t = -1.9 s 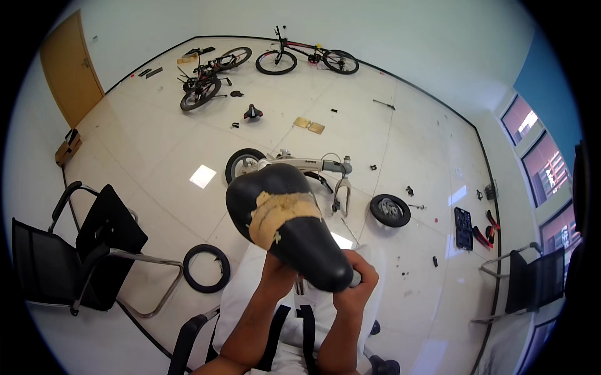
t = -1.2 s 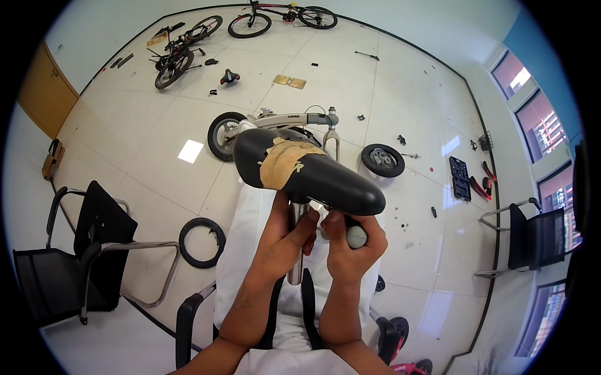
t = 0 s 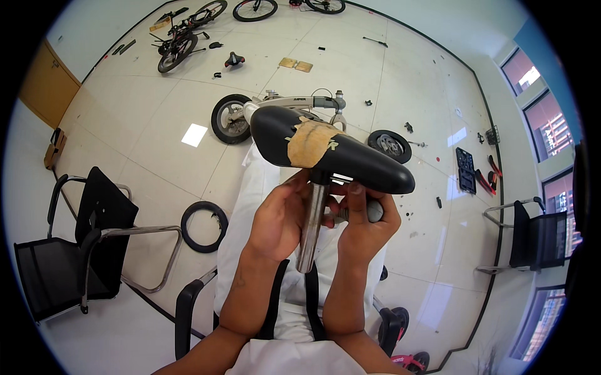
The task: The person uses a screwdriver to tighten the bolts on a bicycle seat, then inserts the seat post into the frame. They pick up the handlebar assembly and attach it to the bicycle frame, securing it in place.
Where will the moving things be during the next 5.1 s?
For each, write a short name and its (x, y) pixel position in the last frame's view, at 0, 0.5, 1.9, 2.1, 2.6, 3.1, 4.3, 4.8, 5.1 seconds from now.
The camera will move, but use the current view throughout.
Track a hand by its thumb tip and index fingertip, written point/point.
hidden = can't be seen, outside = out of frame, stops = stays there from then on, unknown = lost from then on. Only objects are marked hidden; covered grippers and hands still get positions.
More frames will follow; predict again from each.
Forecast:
black taped bicycle seat with metal post: (323, 156) (312, 156) (282, 154) (283, 152) (296, 155) (286, 154) (268, 141) stops
gray-handled screwdriver: (371, 211) (365, 211) (338, 214) (364, 223) (364, 226) (375, 239) (317, 183) (335, 193) (339, 204)
left hand: (295, 177)/(327, 170) (298, 181)/(313, 175) (294, 171)/(298, 175) (282, 167)/(301, 172) (293, 171)/(315, 175) (284, 166)/(306, 171) (277, 158)/(286, 161) (283, 162)/(291, 160) (282, 163)/(289, 164)
right hand: (353, 183)/(354, 188) (345, 187)/(347, 191) (351, 188)/(344, 184) (443, 242)/(422, 226) (391, 237)/(438, 194) (323, 215)/(348, 201) (318, 204)/(324, 191) (330, 215)/(329, 202) (338, 216)/(332, 203)

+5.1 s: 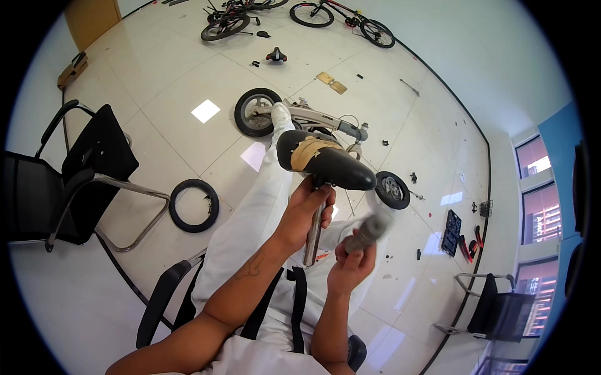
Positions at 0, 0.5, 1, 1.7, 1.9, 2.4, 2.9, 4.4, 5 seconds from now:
black taped bicycle seat with metal post: (322, 162) (324, 170) (333, 177) (329, 175) (320, 181) (314, 174) (309, 172) (308, 180) (305, 177)
gray-handled screwdriver: (362, 237) (418, 268) (413, 266) (400, 262) (406, 257) (397, 236) (387, 240) (381, 246) (377, 249)
left hand: (327, 185)/(329, 187) (327, 184)/(331, 194) (336, 193)/(338, 198) (335, 193)/(334, 193) (332, 203)/(334, 197) (325, 199)/(326, 196) (322, 201)/(320, 193) (321, 210)/(318, 202) (315, 202)/(315, 200)
right hand: (361, 248)/(354, 234) (422, 266)/(424, 250) (414, 263)/(413, 245) (390, 265)/(416, 242) (397, 253)/(443, 251) (448, 268)/(442, 235) (431, 265)/(426, 259) (418, 261)/(407, 253) (393, 270)/(403, 257)

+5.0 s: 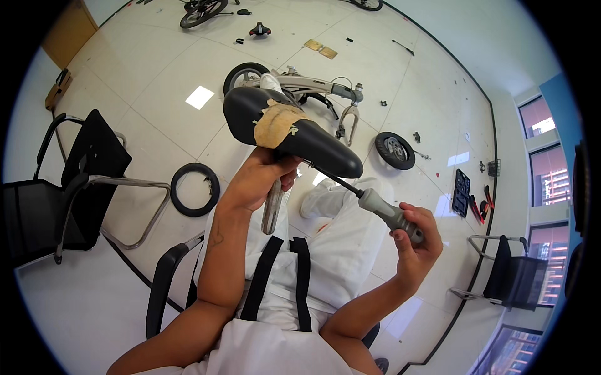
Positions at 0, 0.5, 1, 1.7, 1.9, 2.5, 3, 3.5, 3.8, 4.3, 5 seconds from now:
black taped bicycle seat with metal post: (286, 132) (233, 112) (241, 198) (208, 187) (196, 185) (247, 191) (250, 192) (253, 197) (251, 195) stops
gray-handled screwdriver: (377, 205) (393, 192) (377, 256) (327, 242) (316, 245) (344, 249) (335, 240) (334, 244) (330, 242) (329, 243) (324, 245)
left hand: (301, 159)/(301, 156) (257, 142)/(257, 137) (257, 231)/(258, 224) (221, 214)/(224, 207) (208, 211)/(211, 204) (254, 217)/(257, 213) (258, 212)/(259, 213) (248, 205)/(261, 213) (248, 205)/(258, 211) (250, 208)/(258, 213) (246, 207)/(252, 215)
right hand: (398, 229)/(408, 213) (415, 225)/(441, 183) (418, 256)/(402, 236) (349, 263)/(365, 237) (344, 268)/(352, 247) (368, 267)/(377, 245) (367, 244)/(368, 229) (361, 241)/(361, 228) (348, 255)/(357, 234) (344, 257)/(355, 234) (353, 242)/(348, 232)

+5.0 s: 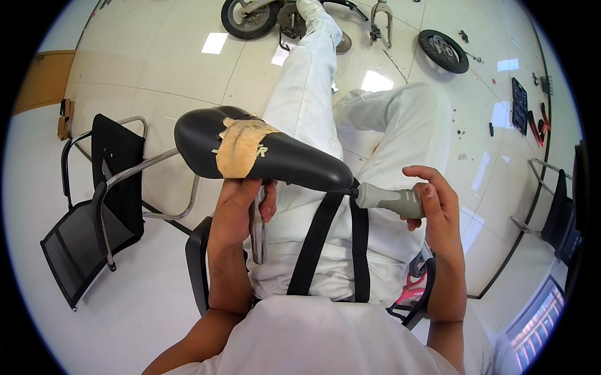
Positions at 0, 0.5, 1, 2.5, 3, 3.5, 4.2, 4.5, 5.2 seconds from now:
black taped bicycle seat with metal post: (255, 151) (257, 147) (246, 170) (262, 159) (265, 159) stops
gray-handled screwdriver: (377, 197) (380, 177) (387, 192) (396, 190) stops
left hand: (255, 169)/(270, 173) (237, 167)/(270, 156) (229, 192)/(262, 174) (243, 187)/(274, 171) (247, 186)/(274, 171) stops
right hand: (417, 193)/(409, 173) (419, 196)/(423, 166) (430, 200)/(423, 174) (456, 199)/(445, 165) (454, 193)/(443, 159) (445, 189)/(443, 157) (443, 199)/(441, 158) (448, 200)/(440, 161) (463, 209)/(444, 172)

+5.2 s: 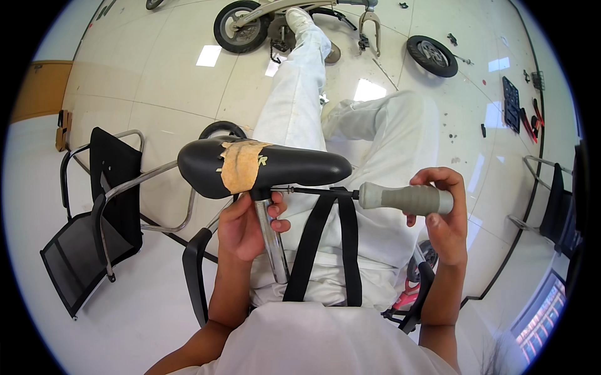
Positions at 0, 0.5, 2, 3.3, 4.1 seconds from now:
right hand: (445, 212)/(427, 178) (425, 207)/(431, 170) (427, 211)/(425, 170) (430, 203)/(425, 168) (445, 206)/(418, 175)

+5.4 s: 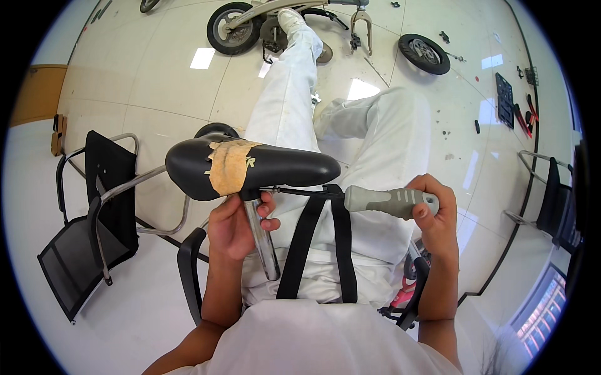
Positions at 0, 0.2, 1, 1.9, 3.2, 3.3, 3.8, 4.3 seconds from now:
right hand: (404, 223)/(408, 180) (412, 216)/(417, 174) (405, 212)/(413, 170) (398, 209)/(407, 171) (419, 200)/(413, 170) (414, 201)/(411, 173) (411, 193)/(406, 174) (414, 205)/(408, 174)

